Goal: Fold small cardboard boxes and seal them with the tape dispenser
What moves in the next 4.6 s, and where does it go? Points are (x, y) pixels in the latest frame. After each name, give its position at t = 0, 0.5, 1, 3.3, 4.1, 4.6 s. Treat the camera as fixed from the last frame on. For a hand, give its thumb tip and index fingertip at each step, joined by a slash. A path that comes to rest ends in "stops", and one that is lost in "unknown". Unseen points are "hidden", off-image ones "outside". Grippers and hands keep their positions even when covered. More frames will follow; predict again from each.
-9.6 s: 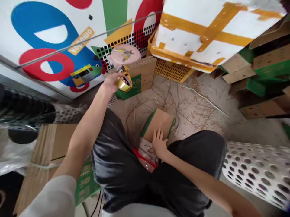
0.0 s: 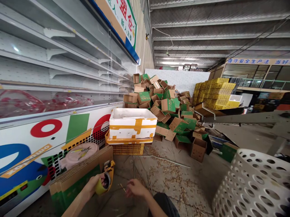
yellow tape dispenser: hidden (126, 184) (126, 183) (132, 181) stops
right hand: (125, 186)/(125, 188) (123, 184)/(122, 184) (124, 182)/(125, 181) (130, 178)/(134, 177) (129, 178)/(132, 178) (130, 181)/(134, 179)

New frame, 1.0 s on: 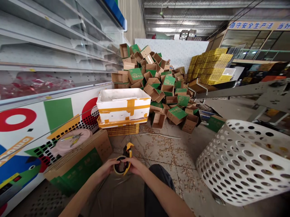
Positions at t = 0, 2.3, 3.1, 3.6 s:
yellow tape dispenser: (123, 162) (129, 159) stops
left hand: (121, 162)/(122, 162) (75, 163)/(67, 165) (77, 167)/(71, 166) unknown
right hand: (121, 161)/(123, 159) (127, 156)/(131, 155) (126, 157)/(129, 156) (128, 159)/(131, 157)

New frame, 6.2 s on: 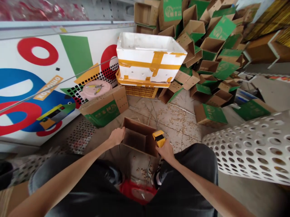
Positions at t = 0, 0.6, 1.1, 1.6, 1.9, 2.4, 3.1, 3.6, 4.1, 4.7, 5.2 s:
yellow tape dispenser: (159, 139) (163, 132) (156, 131) (152, 128) (149, 128) (139, 133) (152, 123) (152, 116) (150, 119) (144, 129) (144, 128)
left hand: (123, 131)/(123, 131) (123, 134)/(125, 132) (131, 138)/(130, 138) (134, 141)/(133, 140) (135, 141)/(131, 144) (135, 139)/(132, 142) (137, 132)/(140, 127) (137, 131)/(140, 124) (138, 133)/(139, 129) (138, 129)/(138, 127) (139, 129)/(138, 126)
right hand: (156, 144)/(162, 141) (160, 135)/(166, 134) (155, 136)/(160, 131) (151, 135)/(156, 130) (150, 134)/(154, 129) (142, 137)/(145, 132) (148, 128)/(155, 126) (149, 112)/(155, 116) (147, 117)/(153, 120) (143, 131)/(148, 129) (141, 133)/(144, 127)

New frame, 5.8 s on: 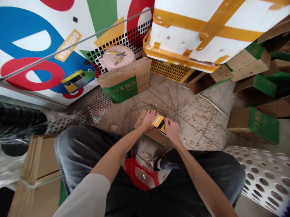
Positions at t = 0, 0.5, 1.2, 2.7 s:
yellow tape dispenser: (159, 124) (159, 124) (155, 124) (151, 121)
left hand: (156, 120)/(158, 115) (157, 119)/(158, 116) (147, 114)/(149, 120) (144, 117)/(146, 116)
right hand: (165, 118)/(163, 123) (163, 117)/(160, 125) (160, 119)/(158, 122) (155, 116)/(157, 123)

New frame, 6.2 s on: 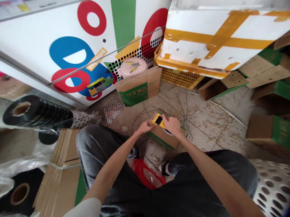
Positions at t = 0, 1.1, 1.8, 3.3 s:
yellow tape dispenser: (160, 122) hidden (154, 111) (144, 104)
left hand: (154, 126)/(152, 122) (159, 118)/(153, 119) (158, 118)/(153, 116) (149, 109)/(141, 98)

